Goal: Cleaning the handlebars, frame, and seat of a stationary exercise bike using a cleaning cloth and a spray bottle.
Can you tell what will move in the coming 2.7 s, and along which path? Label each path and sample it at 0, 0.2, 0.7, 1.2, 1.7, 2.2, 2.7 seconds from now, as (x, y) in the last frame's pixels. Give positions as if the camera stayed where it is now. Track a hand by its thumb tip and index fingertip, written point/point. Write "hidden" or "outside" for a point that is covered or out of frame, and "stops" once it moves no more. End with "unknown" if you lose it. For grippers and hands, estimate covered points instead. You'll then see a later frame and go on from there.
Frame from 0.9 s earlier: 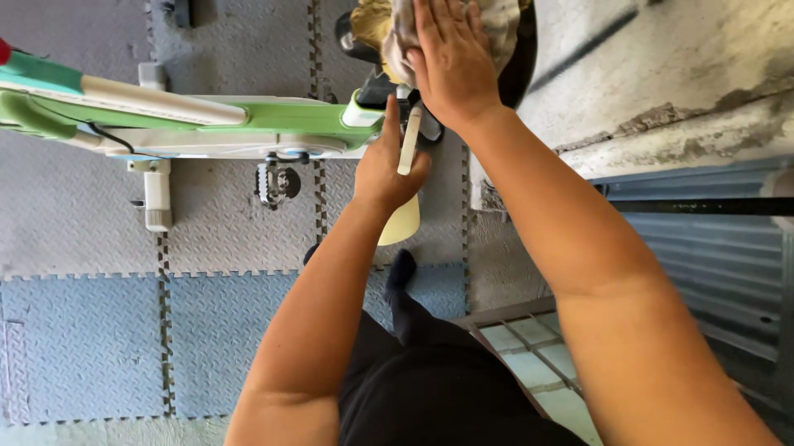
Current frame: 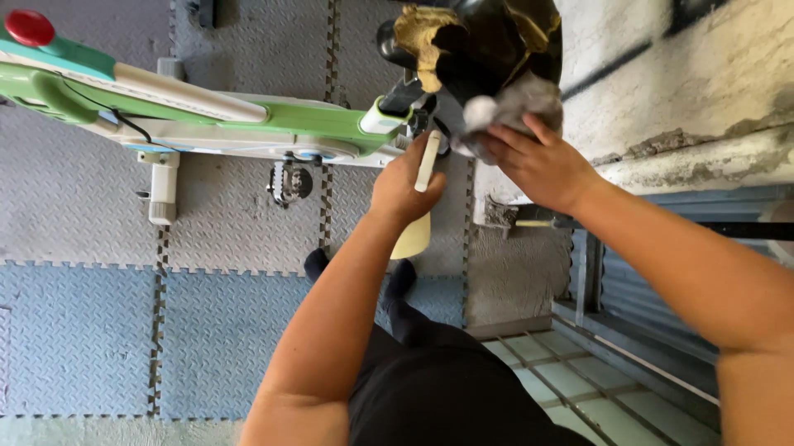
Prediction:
gray cleaning cloth: (511, 114) (496, 101) (487, 104) (477, 71) (487, 93) (484, 94) (472, 81)
yellow spray bottle: (416, 204) (418, 202) (414, 195) (400, 180) (406, 186) stops
left hand: (436, 173)/(428, 128) (439, 173)/(430, 125) (435, 160)/(427, 116) (419, 157)/(389, 81) (422, 164)/(391, 83) (423, 162)/(385, 81) (421, 162)/(375, 84)
right hand: (503, 163)/(489, 146) (480, 157)/(467, 137) (475, 147)/(455, 125) (441, 128)/(417, 104) (455, 147)/(439, 133) (456, 143)/(452, 102) (438, 115)/(446, 72)

